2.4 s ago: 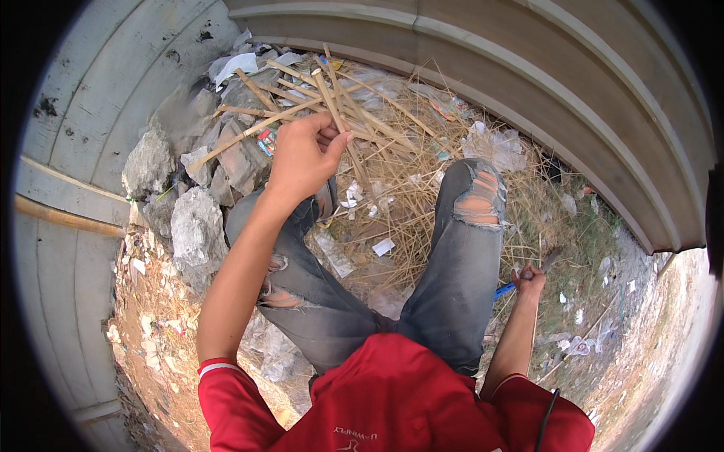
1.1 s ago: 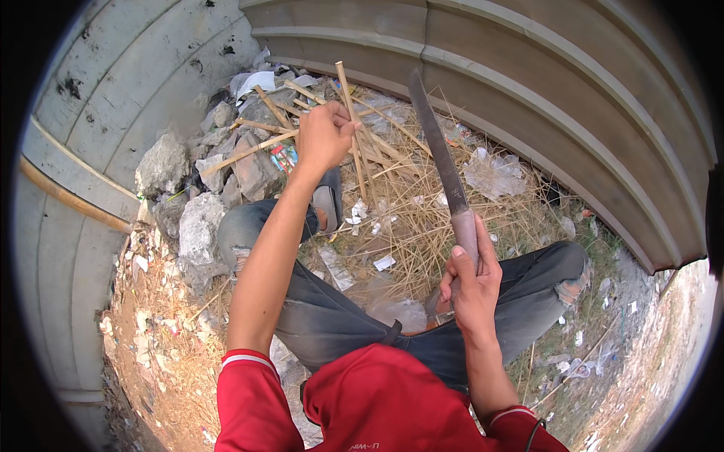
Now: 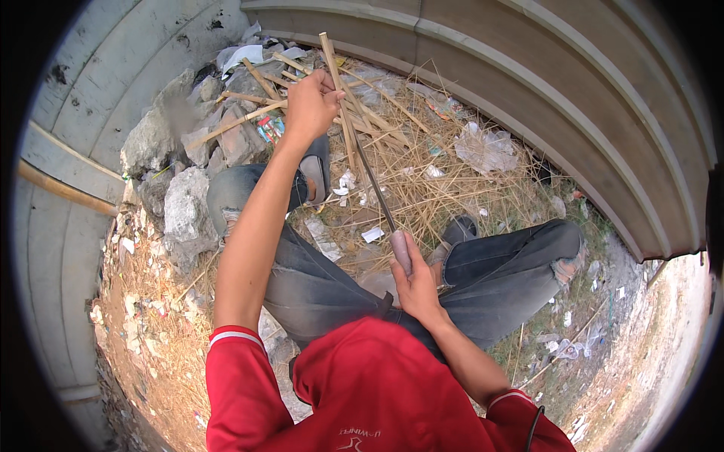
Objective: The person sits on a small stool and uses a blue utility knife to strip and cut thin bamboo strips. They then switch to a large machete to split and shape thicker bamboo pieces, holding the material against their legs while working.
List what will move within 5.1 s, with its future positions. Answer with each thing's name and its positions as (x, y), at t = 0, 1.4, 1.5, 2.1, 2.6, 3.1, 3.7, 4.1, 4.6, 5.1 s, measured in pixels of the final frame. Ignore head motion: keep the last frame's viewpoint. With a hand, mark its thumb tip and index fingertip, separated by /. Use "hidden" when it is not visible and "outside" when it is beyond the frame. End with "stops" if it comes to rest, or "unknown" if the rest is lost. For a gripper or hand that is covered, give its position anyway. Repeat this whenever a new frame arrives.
machete with a pale handle: (382, 203) (422, 200) (458, 177) (404, 199) (380, 211) (409, 176) (395, 211) (373, 216) (394, 185) (401, 214)
thin bamboo strip: (342, 107) (329, 104) (329, 99) (325, 108) (337, 99) (344, 101) (324, 103) (334, 104) (340, 107) (335, 99)
left hand: (341, 94)/(332, 92) (322, 88)/(313, 88) (323, 87)/(314, 88) (316, 90)/(309, 90) (334, 88)/(328, 89) (341, 87)/(336, 85) (319, 91)/(313, 90) (330, 90)/(321, 90) stops
right hand: (395, 262)/(408, 228) (453, 260)/(458, 225) (463, 255)/(480, 214) (432, 232)/(424, 220) (391, 255)/(402, 225) (419, 232)/(430, 195) (419, 230)/(404, 229) (382, 257)/(390, 232) (403, 236)/(413, 207) (425, 223)/(411, 223)

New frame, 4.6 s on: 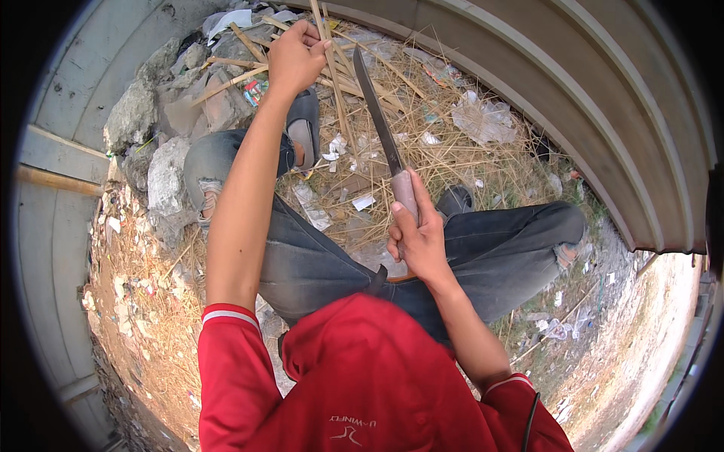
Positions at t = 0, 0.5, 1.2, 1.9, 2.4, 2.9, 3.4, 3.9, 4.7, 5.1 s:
machete with a pale handle: (389, 149) (396, 181) (386, 174) (400, 197) (394, 194) (377, 222) (395, 209) (426, 179) (426, 153) (564, 133)
thin bamboo strip: (331, 66) (326, 57) (329, 69) (319, 59) (329, 65) (316, 74) (234, 35) (151, 96) (58, 132) (58, 132)
left hand: (324, 44)/(314, 44) (324, 47)/(315, 44) (324, 44)/(317, 43) (312, 43)/(302, 43) (324, 51)/(314, 49) (307, 49)/(296, 49) (219, 22)/(206, 27) (105, 223)/(114, 213) (426, 32)/(438, 42) (340, 120)/(343, 122)
right hand: (399, 205)/(410, 174) (421, 191)/(406, 191) (404, 212)/(410, 189) (420, 208)/(410, 206) (411, 206)/(401, 203) (384, 249)/(394, 226) (401, 238)/(403, 225) (425, 214)/(437, 193) (432, 190)/(438, 171) (570, 171)/(578, 158)

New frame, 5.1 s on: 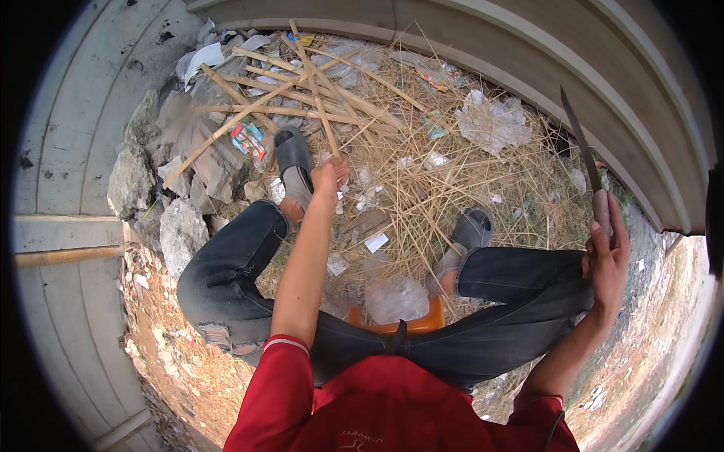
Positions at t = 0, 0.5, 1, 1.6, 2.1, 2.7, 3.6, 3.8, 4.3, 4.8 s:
machete with a pale handle: (590, 167) (574, 215) (542, 232) (537, 218) (527, 221) (525, 226) (527, 223) (537, 209) (660, 258) (578, 191)
wide split bamboo slat: (356, 103) (356, 103) (356, 103) (356, 103) (356, 103) (347, 103) (433, 63) outside outside (233, 4)
tangle of bamboo shavings: hidden hidden hidden hidden hidden (412, 125) (435, 52) outside hidden hidden
left hand: (335, 159)/(339, 158) (378, 157)/(377, 148) (406, 139)/(413, 133) (391, 59)/(401, 42) (369, 132)/(372, 126) (395, 135)/(403, 127) (449, 91)/(444, 24) (439, 71)/outside unknown
right hand: (596, 222)/(605, 196) (568, 266)/(575, 248) (521, 292)/(530, 279) (516, 283)/(526, 268) (513, 289)/(524, 273) (509, 299)/(519, 286) (508, 292)/(521, 277) (516, 292)/(530, 275) (623, 309)/(637, 296) (528, 295)/(526, 270)

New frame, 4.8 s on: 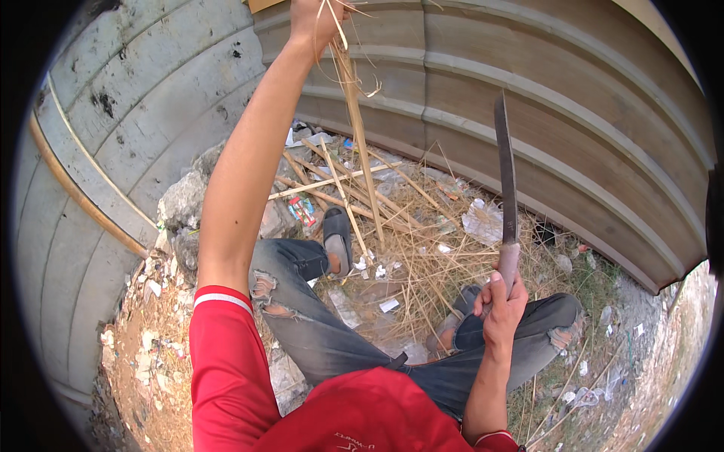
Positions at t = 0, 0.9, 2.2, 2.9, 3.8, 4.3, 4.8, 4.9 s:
machete with a pale handle: (509, 203) (444, 135) (467, 132) (458, 138) (419, 312) (417, 275) (447, 275) (467, 270)
wide split bamboo slat: (353, 107) (355, 107) (460, 116) (395, 153) (348, 161) (344, 165) (310, 166) (308, 168)
tangle of bamboo shavings: (343, 40) (256, 52) (377, 137) hidden hidden hidden hidden hidden
left hand: outside (216, 51)/(222, 41) (341, 139)/(341, 113) (403, 178)/(407, 175) (352, 141)/(353, 131) (339, 143)/(339, 136) (299, 142)/(297, 137) (297, 140)/(293, 134)
right hand: (494, 274)/(493, 264) (408, 169)/(428, 169) (424, 154)/(442, 156) (450, 186)/(449, 180) (434, 329)/(442, 329) (425, 296)/(434, 294) (457, 297)/(464, 297) (468, 290)/(476, 291)

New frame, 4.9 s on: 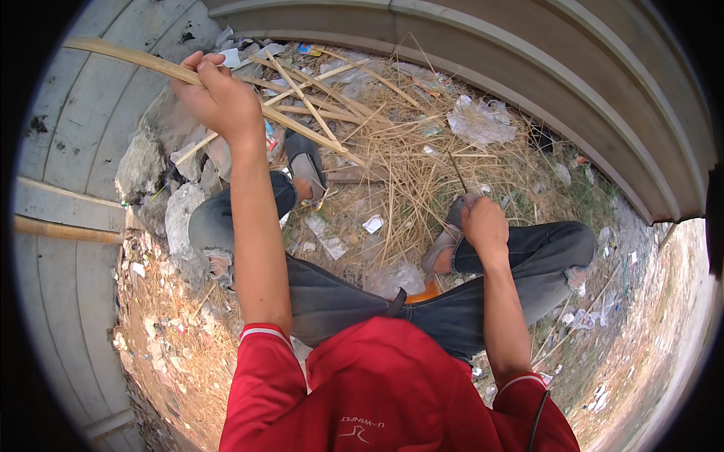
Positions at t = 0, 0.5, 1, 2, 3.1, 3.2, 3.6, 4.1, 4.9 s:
machete with a pale handle: (463, 184) (367, 226) (368, 195) (390, 182) (405, 116) (411, 134) (401, 124) (413, 111) (377, 222)
wide split bamboo slat: (232, 93) (187, 111) (174, 123) (211, 108) (281, 98) (291, 93) (266, 96) stops
left hand: (207, 62)/(202, 56) (154, 90)/(149, 91) (139, 102)/(130, 107) (145, 119)/(198, 80) (276, 102)/(302, 111) (283, 96)/(307, 107) (271, 106)/(296, 117) stops
right hand: (466, 209)/(474, 208) (391, 233)/(393, 233) (386, 220)/(388, 218) (395, 219)/(401, 217) (394, 170)/(396, 173) (383, 200)/(386, 198) (393, 173)/(388, 192) (399, 158)/(394, 179) (377, 246)/(387, 255)

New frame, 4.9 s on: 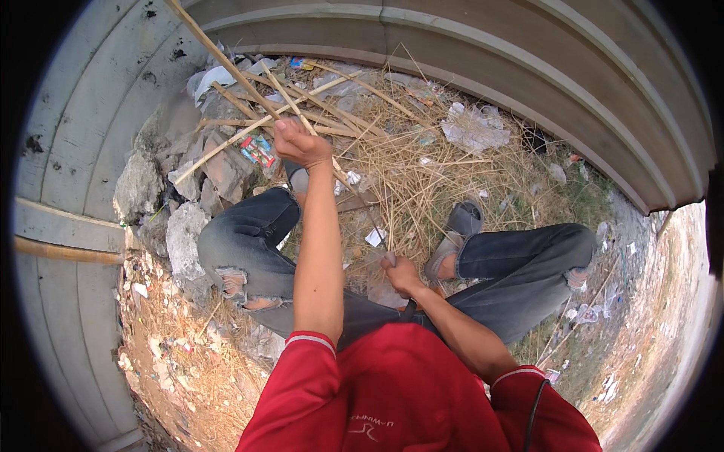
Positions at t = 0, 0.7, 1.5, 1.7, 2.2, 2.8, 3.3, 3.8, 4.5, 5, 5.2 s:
machete with a pale handle: (379, 234) (382, 214) (375, 179) (402, 144) (397, 200) (414, 143) (393, 245) (383, 165) (409, 196) (373, 200) (382, 151)
wide split bamboo slat: (269, 111) (270, 110) (267, 114) (272, 117) (270, 114) (278, 116) (277, 113) (275, 119) (266, 127) (287, 94) (277, 78)
left hand: (271, 126)/(296, 133) (276, 126)/(303, 134) (265, 127)/(296, 139) (259, 128)/(299, 144) (275, 121)/(303, 136) (302, 108)/(309, 121) (302, 110)/(311, 123) (272, 131)/(302, 144) (259, 140)/(301, 150) (284, 83)/(293, 81) (254, 27)/(263, 31)
right hand: (380, 258)/(391, 265) (388, 238)/(393, 250) (378, 225)/(384, 227) (382, 214)/(382, 218) (397, 243)/(399, 253) (413, 196)/(410, 212) (391, 266)/(394, 279) (389, 233)/(392, 242) (413, 228)/(412, 245) (390, 247)/(393, 256) (398, 212)/(400, 226)

